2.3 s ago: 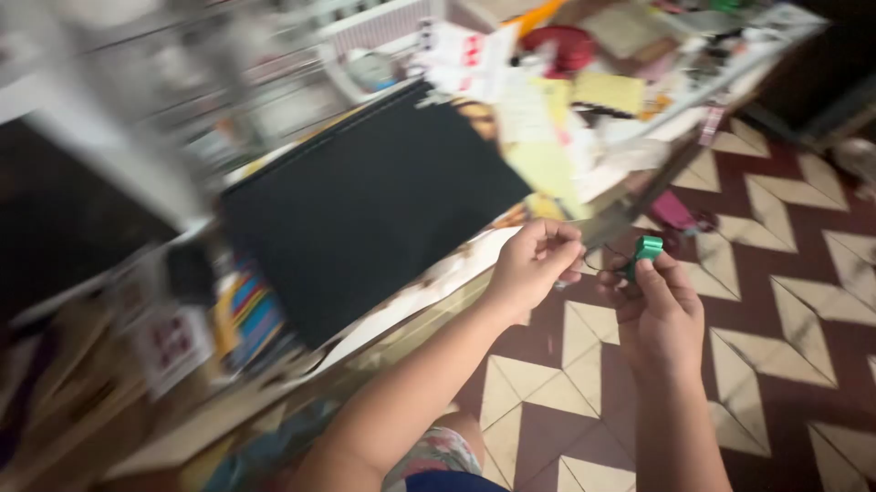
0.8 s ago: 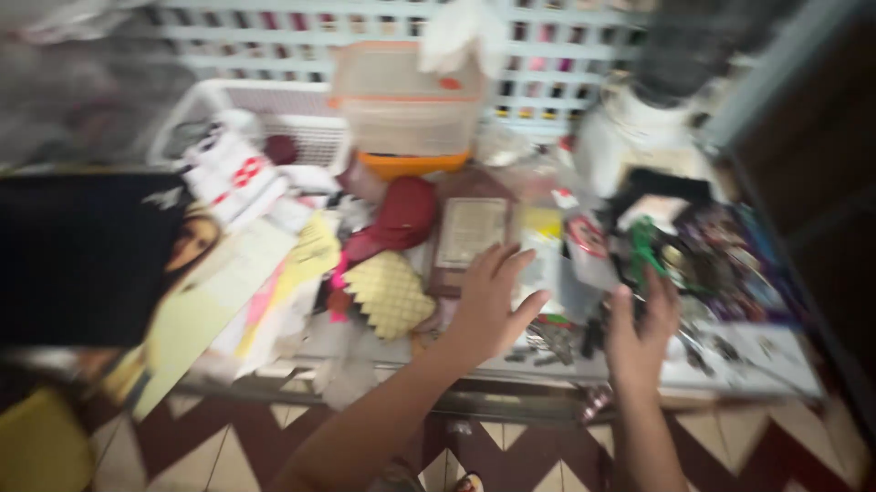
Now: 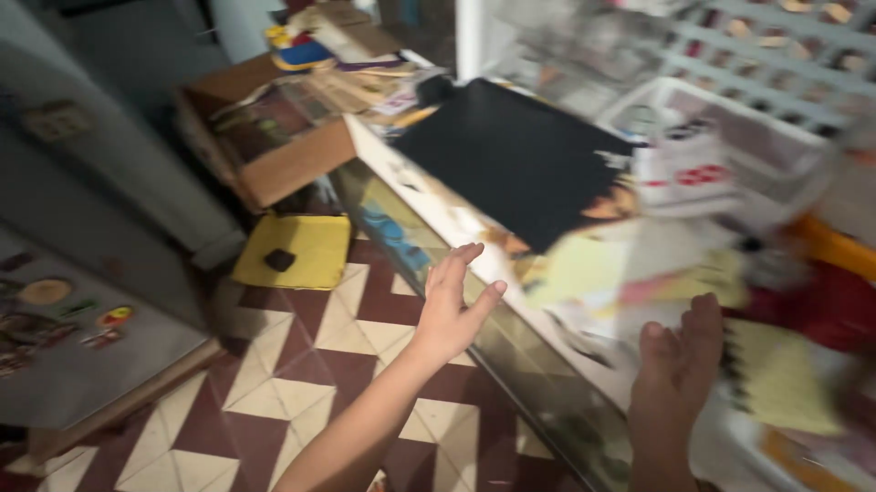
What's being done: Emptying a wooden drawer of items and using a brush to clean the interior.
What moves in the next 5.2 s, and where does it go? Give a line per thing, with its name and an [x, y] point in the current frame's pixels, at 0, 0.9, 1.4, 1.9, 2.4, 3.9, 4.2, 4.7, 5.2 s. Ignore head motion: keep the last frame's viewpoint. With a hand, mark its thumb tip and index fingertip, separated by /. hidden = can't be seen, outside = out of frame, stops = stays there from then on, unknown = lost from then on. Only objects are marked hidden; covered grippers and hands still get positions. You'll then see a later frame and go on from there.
green blister pack with outlet: hidden [233, 113] [233, 113] [233, 113] [233, 113] [213, 53] [216, 52] [204, 39] [210, 41]
newspaper sheet with phone advert: [271, 118] [271, 118] [271, 118] [271, 118] [287, 132] [143, 44] [143, 44] [143, 44] [167, 61]
left hand: [499, 288]/[479, 250] [187, 199]/[180, 185] [194, 119]/[190, 116] [232, 100]/[232, 93] [255, 120]/[268, 119] [230, 35]/[235, 29] [211, 44]/[236, 33] [193, 79]/[224, 65] [221, 93]/[240, 76]
right hand: [659, 329]/[703, 302] [219, 189]/[242, 161] [276, 133]/[292, 119] [273, 137]/[279, 127] [262, 165]/[279, 160] [214, 75]/[228, 81] [214, 69]/[226, 73] [205, 57]/[213, 59] [215, 62]/[222, 64]

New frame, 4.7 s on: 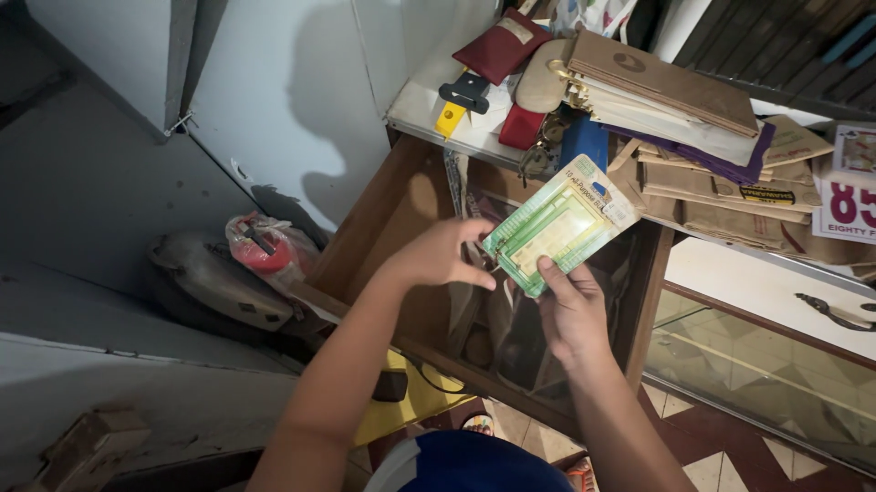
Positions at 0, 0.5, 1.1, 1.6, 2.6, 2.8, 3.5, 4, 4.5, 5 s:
green blister pack with outlet: [561, 225] [561, 221] [623, 271] [576, 303] [586, 298] [577, 299] [614, 323] outside outside outside
newspaper sheet with phone advert: [517, 321] [513, 309] [494, 264] [494, 263] [470, 254] [441, 259] [452, 298] outside outside outside
left hand: [496, 298]/[499, 233] [510, 286]/[507, 234] [402, 264]/[385, 225] [395, 251]/[368, 219] [347, 235]/[344, 207] [308, 241]/[305, 216] [236, 254]/[238, 221] outside outside outside
right hand: [537, 253]/[542, 248] [551, 251]/[554, 247] [611, 283]/[609, 277] [559, 322]/[571, 326] [589, 319]/[597, 324] [586, 316]/[594, 323] [631, 354]/[618, 344] outside outside outside

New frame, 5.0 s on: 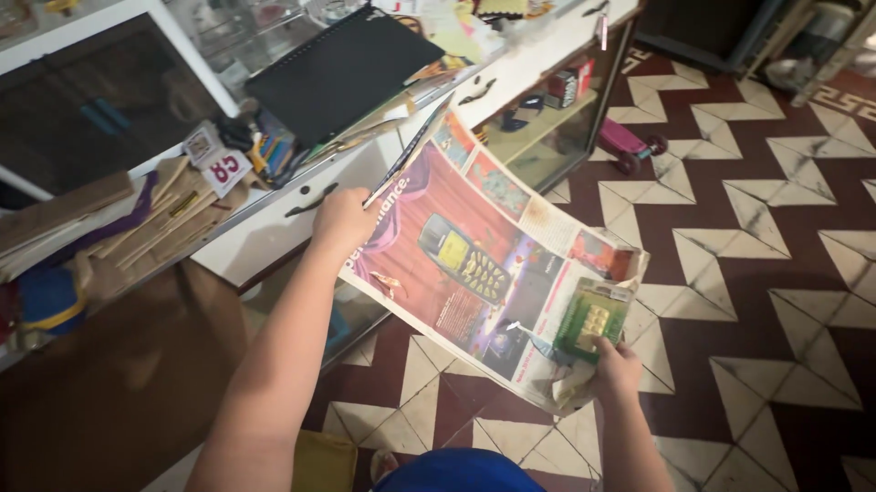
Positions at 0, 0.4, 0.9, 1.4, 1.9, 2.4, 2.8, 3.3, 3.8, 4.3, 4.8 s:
green blister pack with outlet: [594, 320] [616, 343] [638, 358] [653, 365] [684, 353] [662, 344] [631, 329] [620, 337] [615, 342] [603, 344] [625, 354]
newspaper sheet with phone advert: [486, 267] [526, 285] [550, 298] [559, 301] [562, 285] [524, 273] [486, 249] [471, 254] [464, 257] [452, 263] [503, 289]
left hand: [376, 204]/[369, 207] [436, 226]/[427, 227] [471, 239]/[460, 237] [477, 242]/[464, 232] [425, 246]/[410, 237] [364, 224]/[358, 220] [327, 202]/[323, 197] [323, 203]/[331, 207] [297, 210]/[308, 212] [284, 224]/[295, 224] [374, 274]/[381, 274]
right hand: [600, 341]/[599, 339] [616, 356]/[622, 358] [634, 372]/[642, 375] [646, 379]/[655, 382] [679, 372]/[686, 373] [666, 376]/[665, 365] [633, 363]/[630, 348] [619, 369]/[622, 357] [618, 376]/[619, 369] [608, 376]/[608, 364] [634, 383]/[632, 377]

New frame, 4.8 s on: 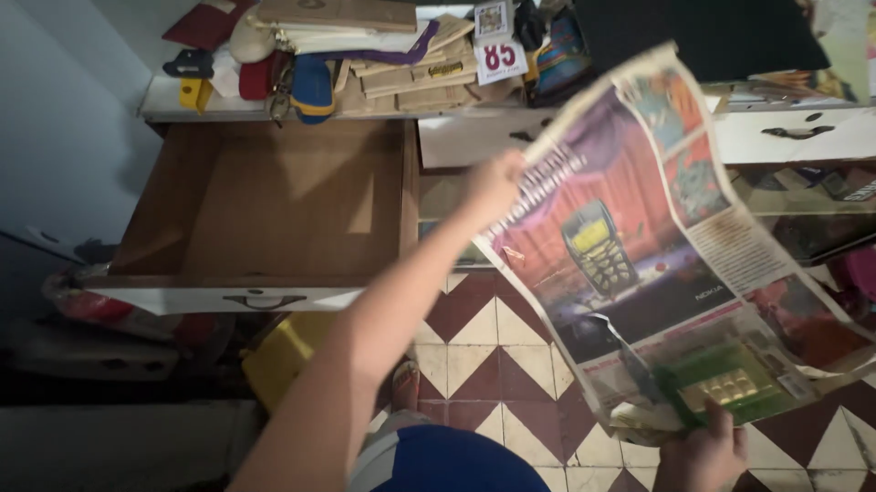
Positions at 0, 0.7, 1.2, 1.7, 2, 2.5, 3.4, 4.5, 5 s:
green blister pack with outlet: [725, 380] [656, 392] [602, 370] [648, 381] [745, 444] [754, 454] [717, 442] [410, 332] [352, 328]
newspaper sheet with phone advert: [650, 260] [587, 352] [545, 358] [571, 333] [640, 342] [637, 331] [613, 353] [392, 380] [319, 363]
left hand: [515, 172]/[523, 174] [469, 324]/[473, 316] [424, 359]/[425, 353] [451, 288]/[455, 288] [506, 249]/[511, 243] [515, 237]/[517, 232] [485, 275]/[487, 270] [308, 399]/[303, 382] [290, 405]/[274, 407]
right hand: [716, 410]/[717, 402] [660, 418]/[658, 422] [611, 399]/[614, 399] [652, 411]/[652, 412] [736, 473]/[735, 470] [748, 484]/outside [711, 472]/[711, 471] [428, 352]/[431, 333] [370, 331]/[382, 332]

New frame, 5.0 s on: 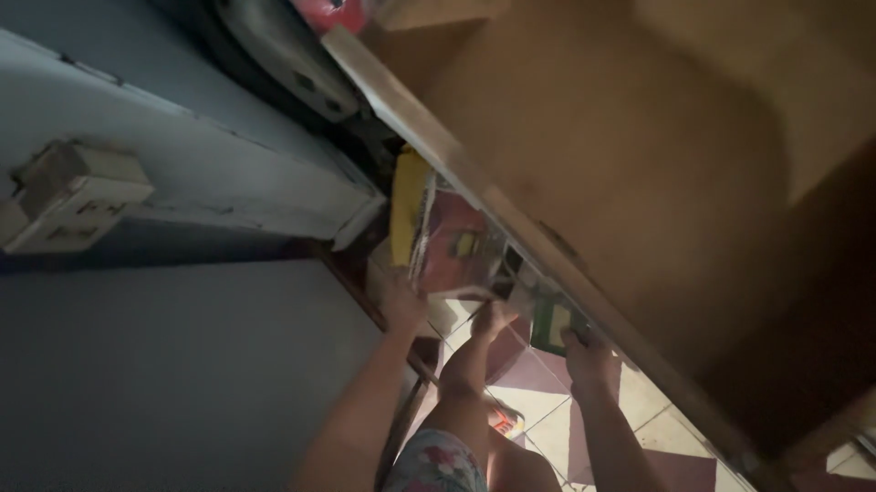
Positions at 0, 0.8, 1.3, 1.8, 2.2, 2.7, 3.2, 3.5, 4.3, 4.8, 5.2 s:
green blister pack with outlet: [557, 325] outside outside hidden hidden hidden hidden hidden hidden hidden hidden
newspaper sheet with phone advert: [468, 253] [495, 220] stops
left hand: [421, 288]/[407, 275] outside/[693, 462] outside unknown
right hand: [567, 334]/[573, 337] outside outside outside outside unknown

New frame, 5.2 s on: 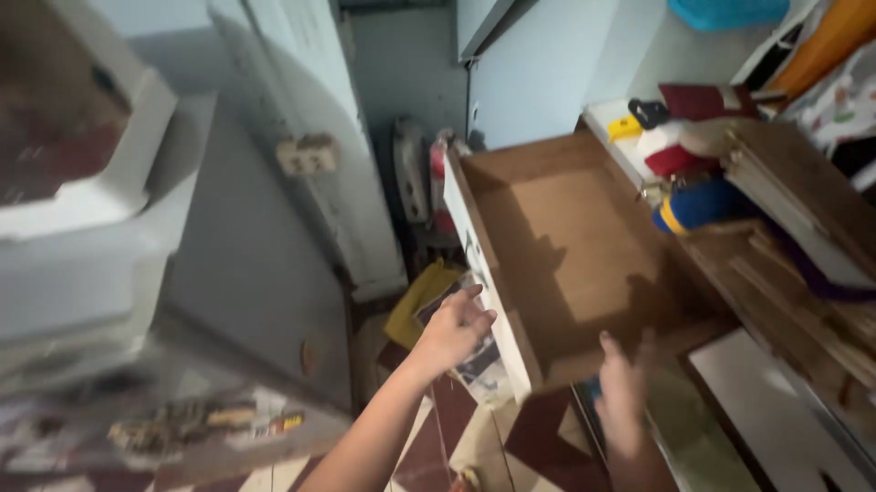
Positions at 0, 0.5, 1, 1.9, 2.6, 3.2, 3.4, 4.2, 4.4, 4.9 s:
wooden drawer with white front: [582, 260] [568, 259] [565, 268] [502, 286] [507, 420] outside outside outside outside outside
left hand: [487, 316]/[481, 316] [514, 181]/[510, 155] [513, 165]/[517, 161] [443, 194]/[447, 190] [457, 292]/[454, 286] [585, 452]/[592, 444] outside outside outside outside
right hand: [608, 337]/[646, 331] [632, 324]/[671, 329] [636, 360]/[686, 357] [561, 390]/[624, 396] outside outside outside outside outside outside

